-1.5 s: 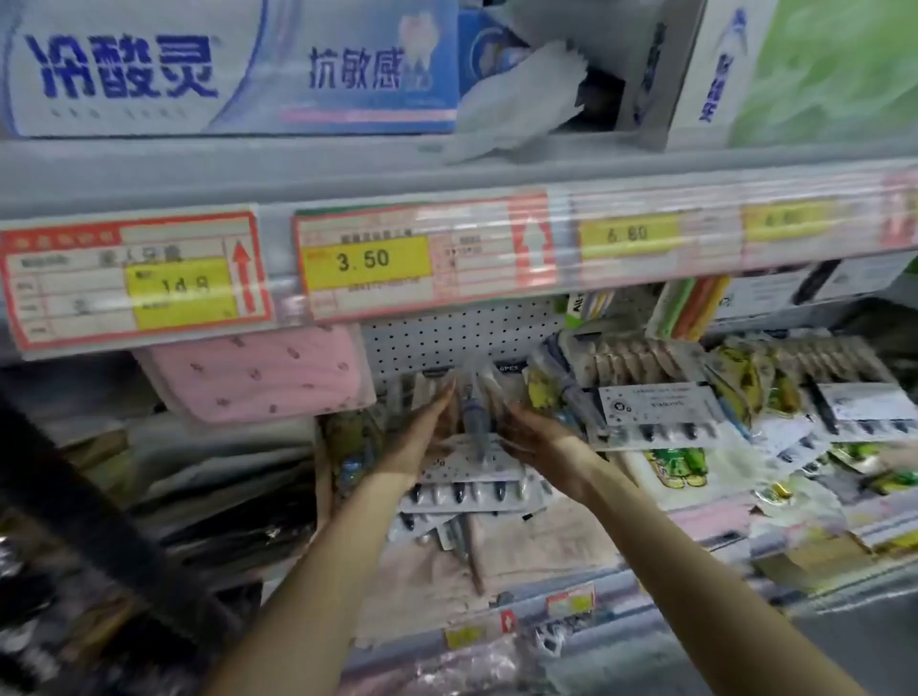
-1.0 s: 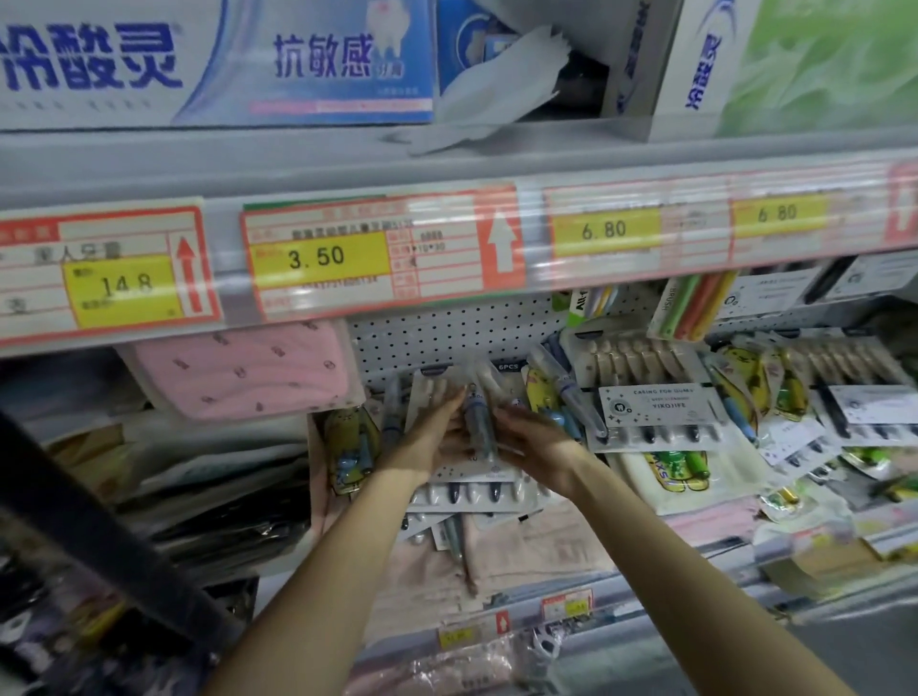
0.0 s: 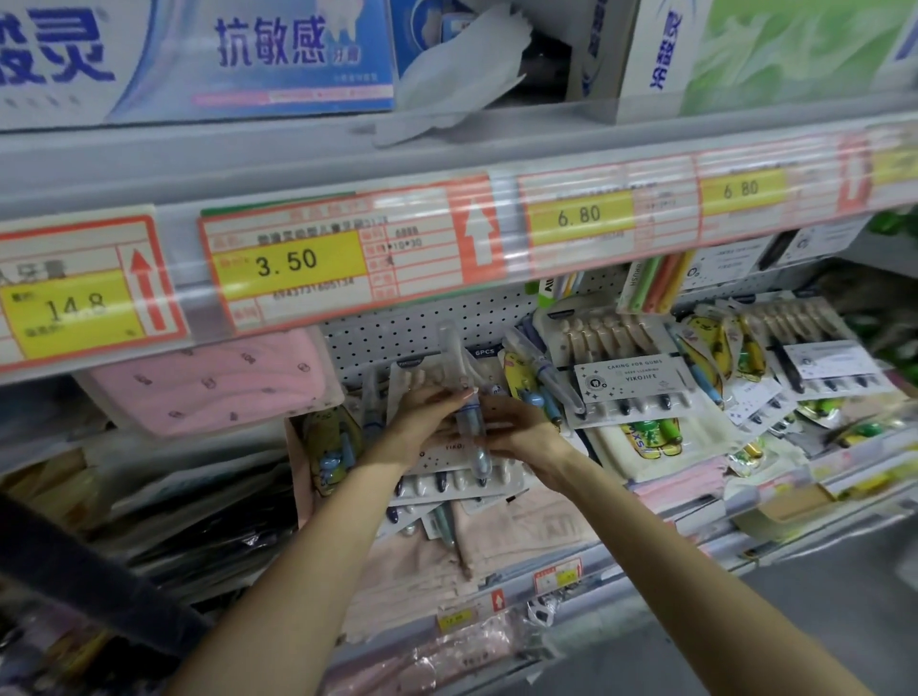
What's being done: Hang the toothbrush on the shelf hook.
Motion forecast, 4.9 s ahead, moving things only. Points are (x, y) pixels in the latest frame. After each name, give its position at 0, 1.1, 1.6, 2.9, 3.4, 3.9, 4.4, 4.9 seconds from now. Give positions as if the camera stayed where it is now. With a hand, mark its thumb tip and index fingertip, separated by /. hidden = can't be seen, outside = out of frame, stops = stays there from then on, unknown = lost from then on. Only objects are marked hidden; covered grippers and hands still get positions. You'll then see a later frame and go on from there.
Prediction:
light blue toothbrush in clear case: (466, 402) (819, 345) outside outside outside outside outside outside
left hand: (473, 393)/(474, 391) (817, 355)/(802, 346) outside/(897, 323) outside outside outside outside outside
right hand: (478, 449)/(470, 412) (790, 412)/(792, 402) (877, 382)/(872, 376) outside outside outside outside outside

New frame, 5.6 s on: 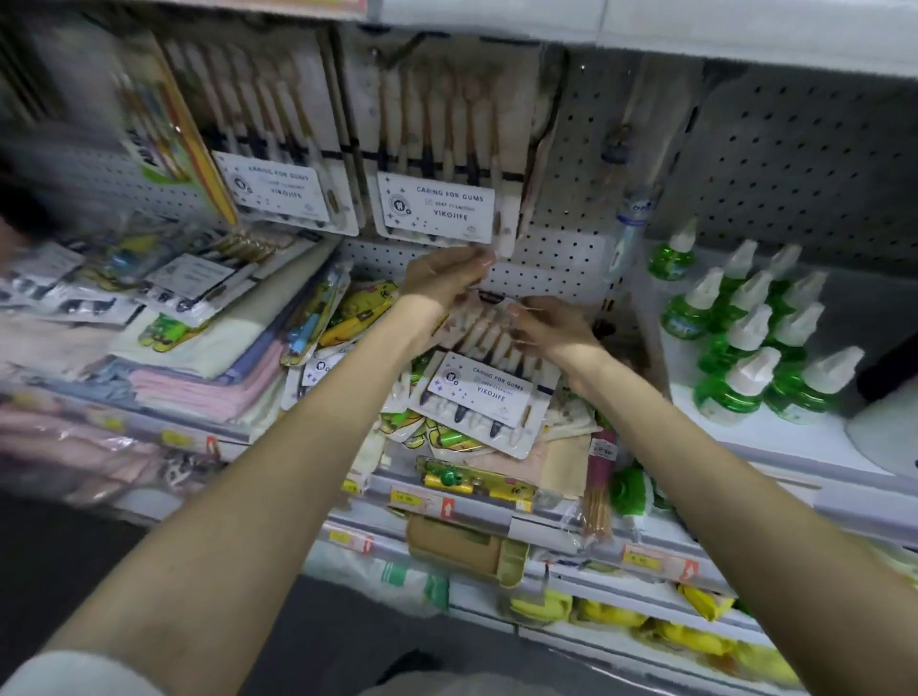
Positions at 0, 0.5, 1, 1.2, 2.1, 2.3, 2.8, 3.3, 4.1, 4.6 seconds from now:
pink toothbrush in clear case: hidden hidden hidden hidden (111, 230) (111, 230) (90, 234) (89, 225) (287, 313) (365, 340)
pale toothbrush in clear case: hidden hidden hidden hidden (166, 252) (166, 252) (129, 232) (115, 230) (294, 320) (416, 365)
left hand: (494, 261)/(490, 251) (202, 257)/(206, 263) outside/(16, 273) outside (108, 237)/(98, 235) (115, 245)/(87, 238) (74, 222)/(90, 219) (70, 219)/(74, 200) (266, 304)/(286, 288) (356, 296)/(382, 311)
right hand: (506, 308)/(515, 303) (254, 294)/(263, 296) (97, 271)/(124, 273) (78, 249)/(89, 251) (155, 232)/(190, 232) (156, 241)/(184, 228) (130, 233)/(136, 222) (106, 248)/(138, 227) (282, 324)/(314, 316) (395, 385)/(425, 363)

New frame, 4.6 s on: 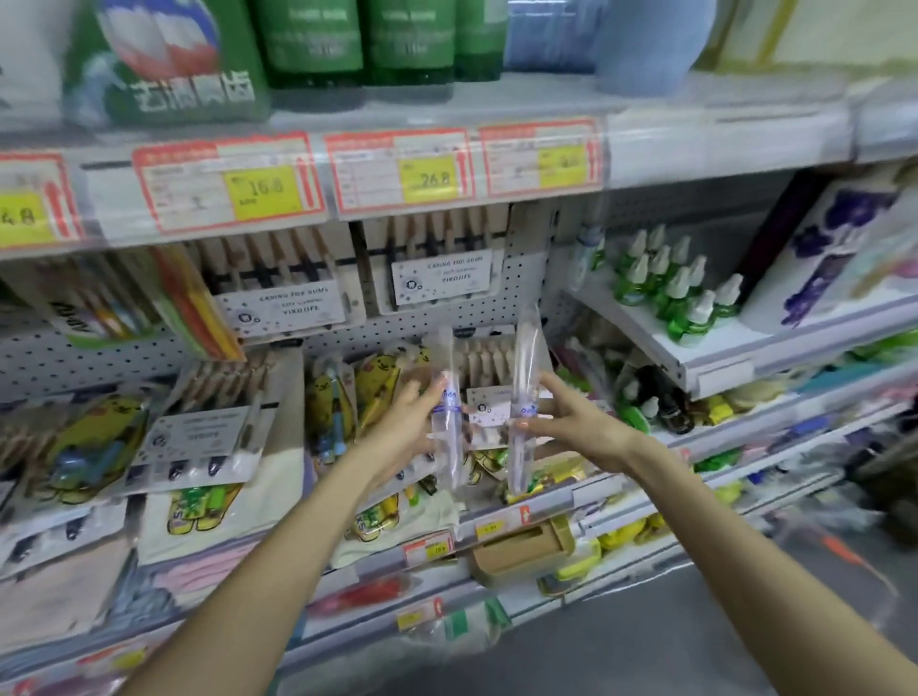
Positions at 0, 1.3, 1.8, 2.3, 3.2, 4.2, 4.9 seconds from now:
pink toothbrush in clear case: (446, 405) (531, 321) (536, 310) (543, 300) (551, 307) (599, 233) (555, 214)
pale toothbrush in clear case: (525, 399) (635, 255) (632, 220) (609, 231) (554, 219) stops
left hand: (454, 369)/(441, 376) (587, 352)/(577, 335) (600, 367)/(584, 338) (610, 355)/(599, 339) (625, 384)/(613, 365) (598, 387)/(595, 384) (507, 434)/(505, 429)
right hand: (514, 422)/(515, 397) (658, 309)/(647, 286) (661, 275)/(647, 258) (647, 267)/(628, 287) (620, 325)/(589, 336) (643, 301)/(625, 301) (587, 264)/(568, 289)

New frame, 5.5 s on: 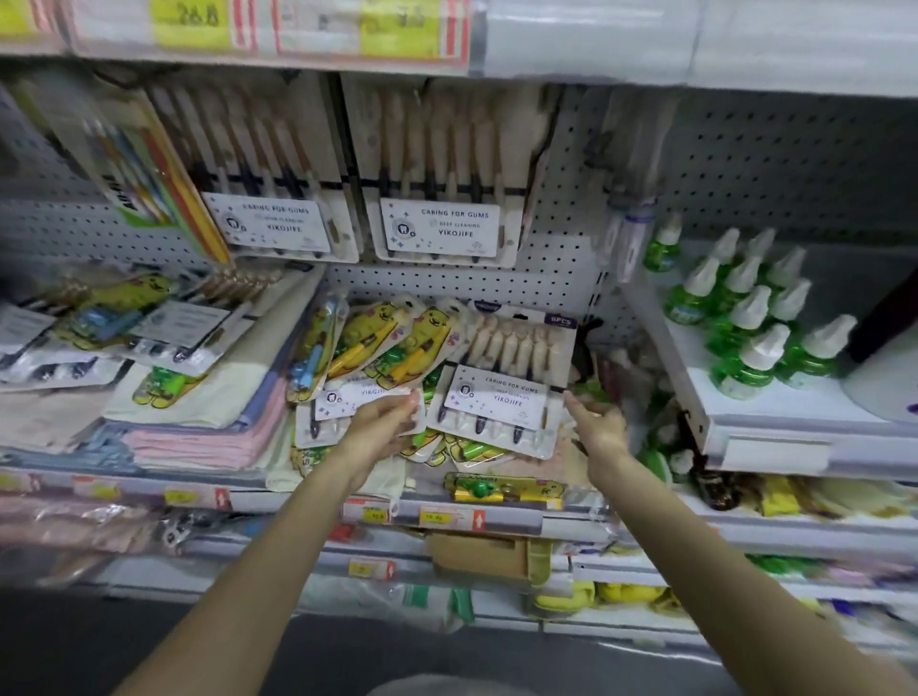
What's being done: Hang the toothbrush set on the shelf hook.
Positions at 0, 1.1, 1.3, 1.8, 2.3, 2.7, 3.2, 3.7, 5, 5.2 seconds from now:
six-piece toothbrush set: (505, 382) (515, 379) (552, 387) (518, 384) (466, 297) (447, 225) (449, 221) (438, 208) (435, 183) (435, 183)
left hand: (418, 395)/(420, 405) (437, 390)/(441, 396) (444, 384)/(447, 393) (478, 433)/(477, 416) (404, 406)/(395, 369) (368, 343)/(358, 309) (376, 334)/(376, 316) (377, 275)/(381, 285) (319, 362)/(325, 356) (310, 361)/(317, 359)
right hand: (564, 394)/(572, 411) (532, 417)/(544, 408) (573, 429)/(578, 417) (559, 456)/(557, 424) (509, 419)/(511, 377) (476, 367)/(491, 320) (492, 352)/(505, 317) (484, 297)/(493, 289) (413, 359)/(421, 367) (404, 357)/(421, 368)

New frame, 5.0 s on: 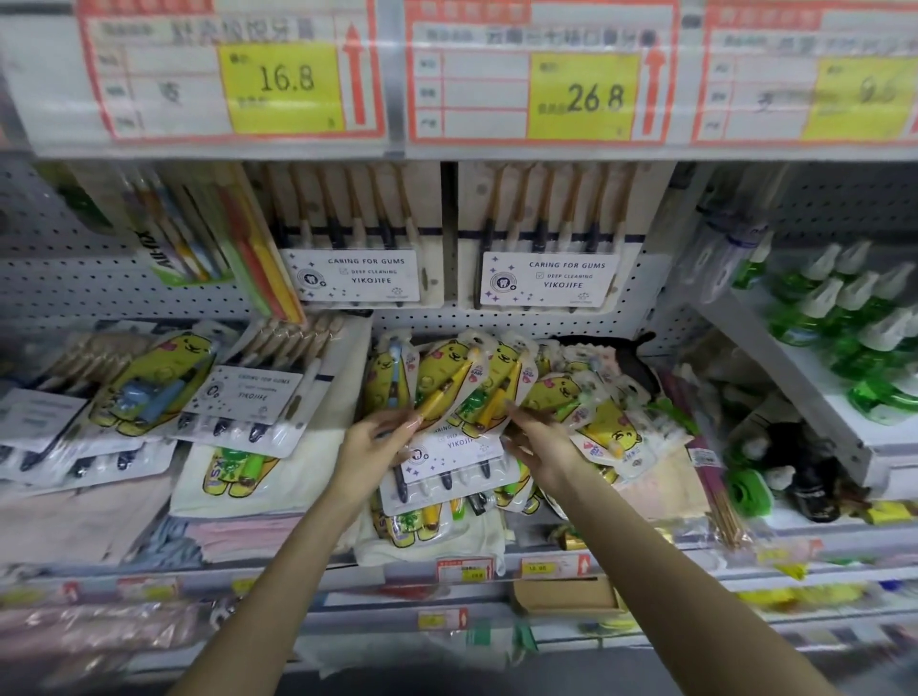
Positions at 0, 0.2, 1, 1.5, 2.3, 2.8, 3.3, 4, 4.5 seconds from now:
yellow bear children's toothbrush pack: (493, 385) (496, 385) (537, 414) (490, 467) (493, 453) (522, 452) (532, 459) (513, 457) (508, 456)
yellow bear children's toothbrush pack: (614, 431) (614, 431) (614, 431) (614, 431) (612, 428) (634, 438) (690, 432) (702, 408) (598, 440)
left hand: (414, 422)/(416, 414) (405, 423)/(408, 418) (420, 419)/(428, 415) (480, 483)/(480, 474) (492, 474)/(496, 463) (523, 473)/(525, 461) (538, 473)/(537, 467) (520, 465)/(497, 453) (511, 469)/(510, 462)
right hand: (503, 404)/(506, 410) (492, 402)/(506, 410) (546, 438)/(547, 426) (501, 503)/(509, 500) (642, 455)/(640, 453) (672, 467)/(667, 459) (759, 413)/(751, 420) (764, 437)/(801, 446) (686, 417)/(663, 422)

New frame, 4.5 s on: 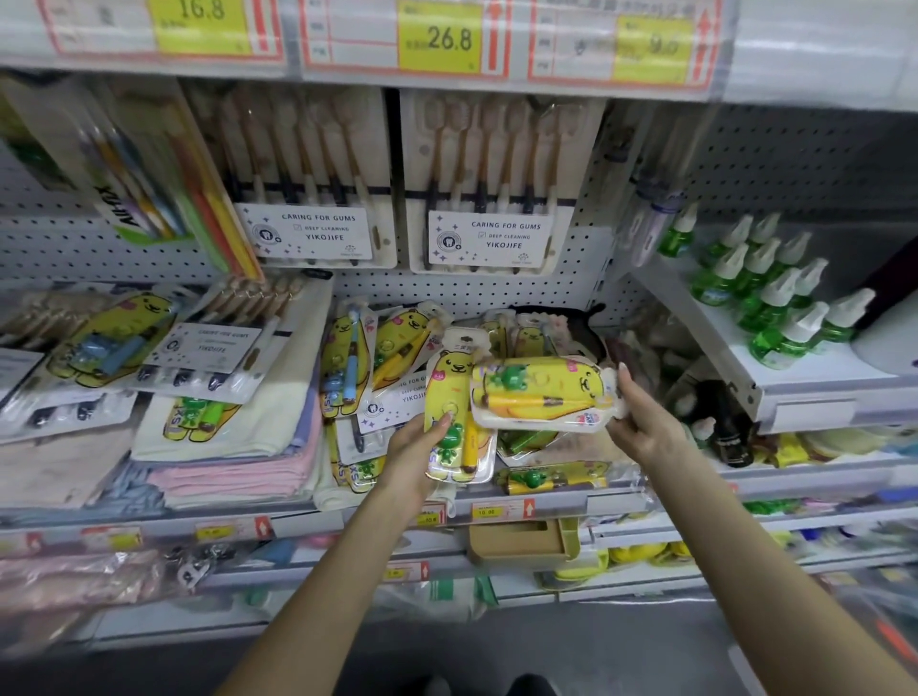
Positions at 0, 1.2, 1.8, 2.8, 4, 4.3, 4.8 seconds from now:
yellow bear children's toothbrush pack: (458, 406) (242, 454) outside outside outside outside outside
yellow bear children's toothbrush pack: (542, 393) (344, 464) (96, 487) outside outside outside outside
left hand: (457, 413)/(458, 409) (276, 494)/(272, 484) (59, 572)/(41, 557) outside outside outside outside
right hand: (617, 369)/(599, 376) (352, 474)/(348, 456) (108, 563)/(128, 496) outside outside outside outside

